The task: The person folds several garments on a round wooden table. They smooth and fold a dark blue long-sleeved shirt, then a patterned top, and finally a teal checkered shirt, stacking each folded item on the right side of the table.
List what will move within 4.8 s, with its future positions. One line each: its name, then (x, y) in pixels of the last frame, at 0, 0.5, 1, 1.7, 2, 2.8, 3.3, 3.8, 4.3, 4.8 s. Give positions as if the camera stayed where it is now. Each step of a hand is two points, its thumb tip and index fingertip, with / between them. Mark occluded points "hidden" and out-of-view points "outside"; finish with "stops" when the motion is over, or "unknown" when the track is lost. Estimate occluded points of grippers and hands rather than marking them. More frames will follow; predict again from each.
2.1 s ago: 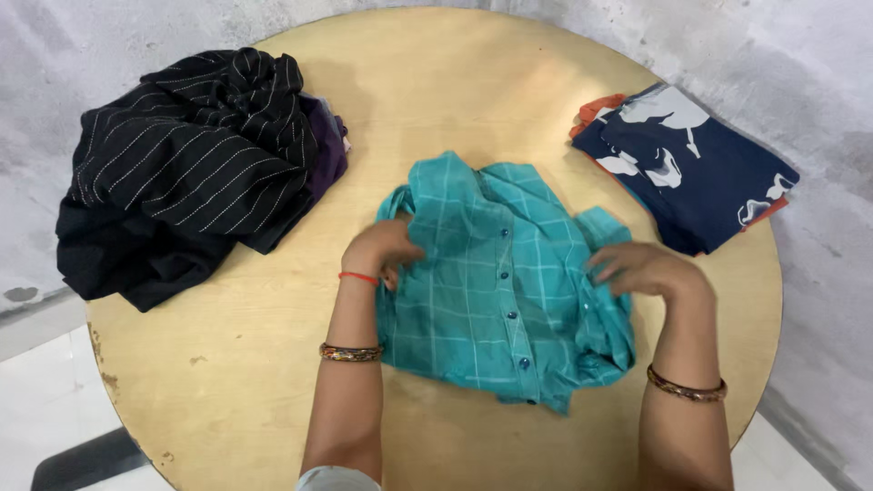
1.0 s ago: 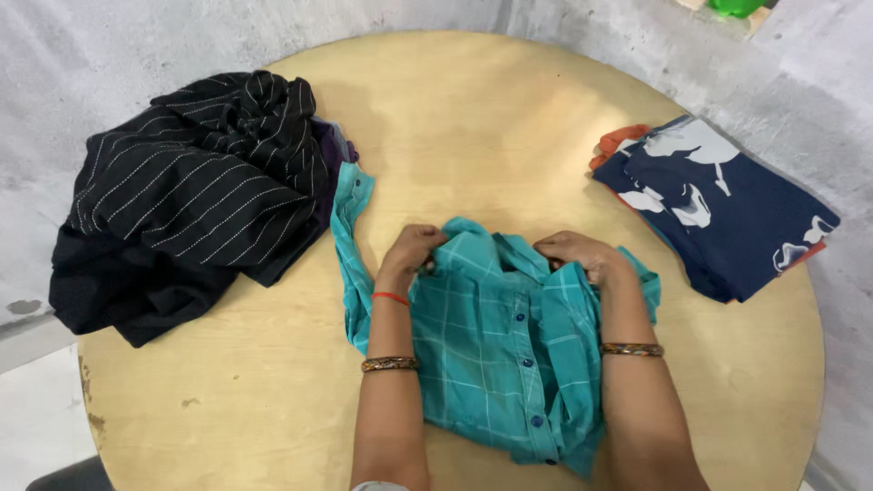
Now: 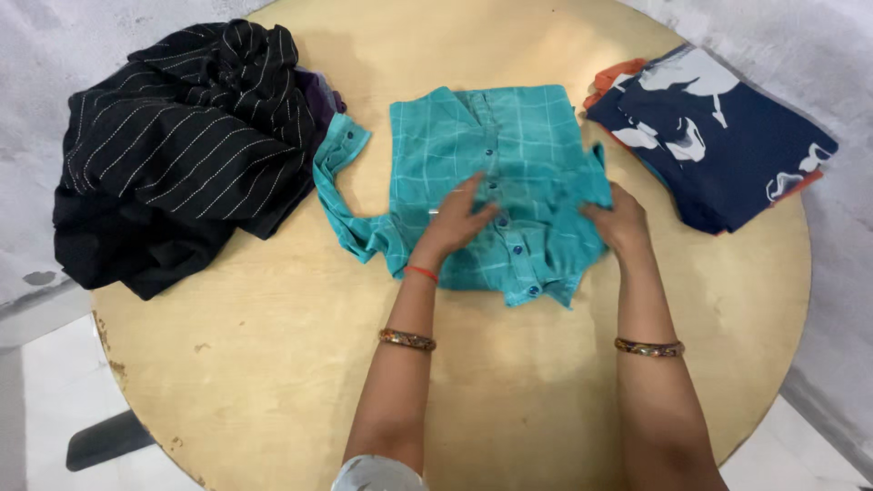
teal checkered shirt: (491, 198) (574, 220) (567, 216) (437, 269) (495, 251) (494, 290) (493, 246) (501, 227) (507, 228) (509, 226)
left hand: (500, 206)/(484, 167) (587, 181)/(609, 184) (515, 186)/(529, 169) (401, 223)/(411, 207) (437, 189)/(447, 187) (388, 203)/(379, 228) (427, 145)/(390, 120) (416, 227)/(414, 217) (366, 254)/(308, 222) (325, 237)/(318, 218)
right hand: (577, 205)/(591, 183) (637, 173)/(629, 160) (578, 122)/(576, 107) (459, 211)/(453, 201) (648, 166)/(670, 154) (576, 197)/(580, 207) (534, 153)/(551, 131) (556, 235)/(578, 198) (466, 255)/(467, 215) (420, 173)/(415, 152)

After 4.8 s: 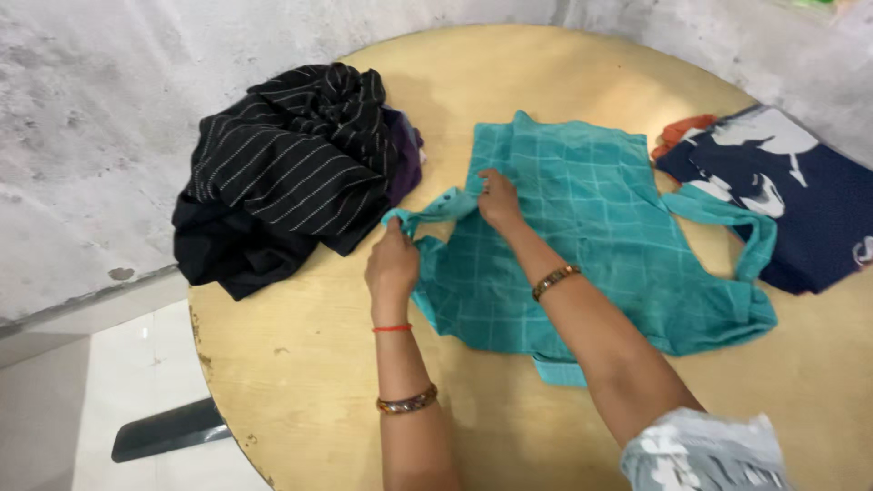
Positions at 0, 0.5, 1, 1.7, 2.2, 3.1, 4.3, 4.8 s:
teal checkered shirt: (573, 245) (576, 239) (597, 259) (586, 243) (586, 249) (584, 246) (587, 245) (594, 248)
left hand: (403, 242)/(395, 224) (425, 237)/(420, 207) (601, 316)/(633, 277) (513, 279)/(496, 241) (489, 276)/(505, 245) (507, 258)/(524, 248) (586, 325)/(568, 300) (521, 311)/(540, 296)
right hand: (485, 191)/(481, 171) (470, 168)/(476, 154) (596, 227)/(579, 216) (633, 257)/(634, 220) (526, 144)/(527, 130) (644, 205)/(678, 193) (821, 154)/(830, 148) (639, 75)/(643, 85)

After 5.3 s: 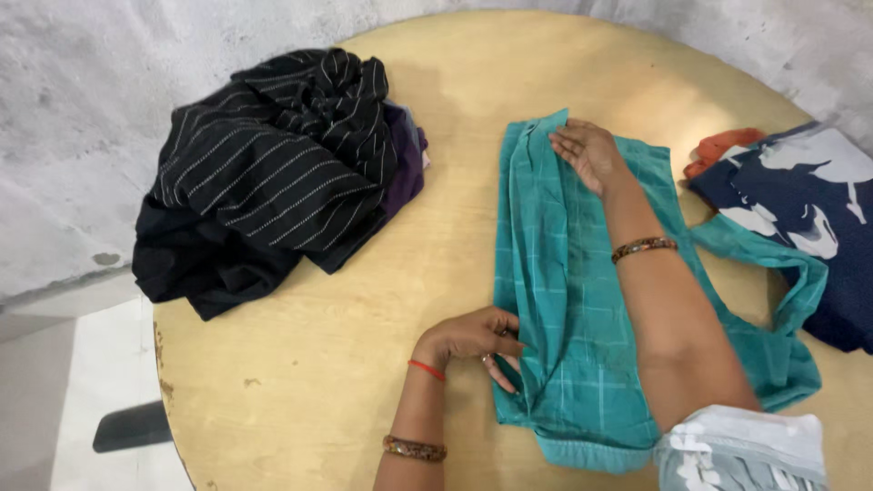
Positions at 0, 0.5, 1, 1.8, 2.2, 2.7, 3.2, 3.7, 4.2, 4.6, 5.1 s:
teal checkered shirt: (593, 293) (592, 290) (603, 297) (610, 296) (609, 300) (612, 294) (606, 299) (594, 296) (599, 284) (602, 293) (584, 289)
left hand: (527, 347)/(517, 352) (529, 346)/(525, 347) (535, 323)/(537, 320) (523, 310)/(527, 302) (523, 303)/(511, 303) (523, 326)/(522, 323) (491, 285)/(478, 293) (540, 318)/(529, 271) (608, 359)/(594, 307) (647, 414)/(659, 377) (619, 428)/(621, 418)
right hand: (567, 128)/(563, 123) (558, 123)/(564, 83) (574, 254)/(589, 273) (566, 272)/(558, 283) (583, 296)/(563, 251) (605, 291)/(599, 276) (561, 307)/(558, 305) (590, 287)/(595, 254) (749, 298)/(743, 295) (771, 243)/(786, 223) (533, 275)/(595, 227)

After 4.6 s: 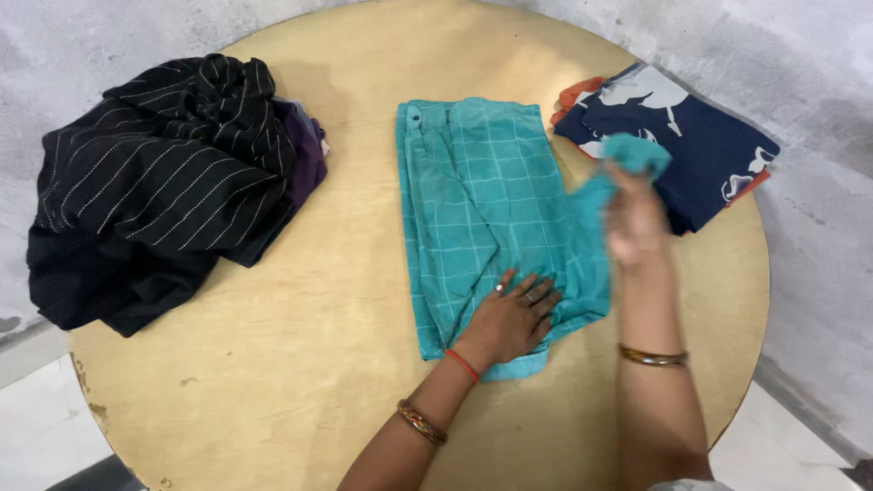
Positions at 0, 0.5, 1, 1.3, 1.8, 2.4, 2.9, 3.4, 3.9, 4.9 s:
teal checkered shirt: (498, 232) (480, 230) (483, 237) (488, 248) (486, 248) (489, 250) (483, 245) (482, 238) stops
left hand: (548, 321)/(555, 291) (533, 341)/(536, 335) (503, 271)/(509, 246) (488, 289)/(486, 242) (479, 282)/(487, 247) (469, 270)/(476, 241) (464, 268)/(472, 241) (463, 268)/(472, 239) (465, 265)/(475, 238) (414, 228)/(413, 204)
right hand: (608, 161)/(622, 145) (429, 223)/(475, 174) (530, 166)/(527, 159) (533, 126)/(535, 126) (502, 120)/(502, 101) (511, 120)/(501, 100) (511, 96)/(507, 82) (465, 131)/(483, 108) (395, 122)/(394, 99) (489, 206)/(478, 187)

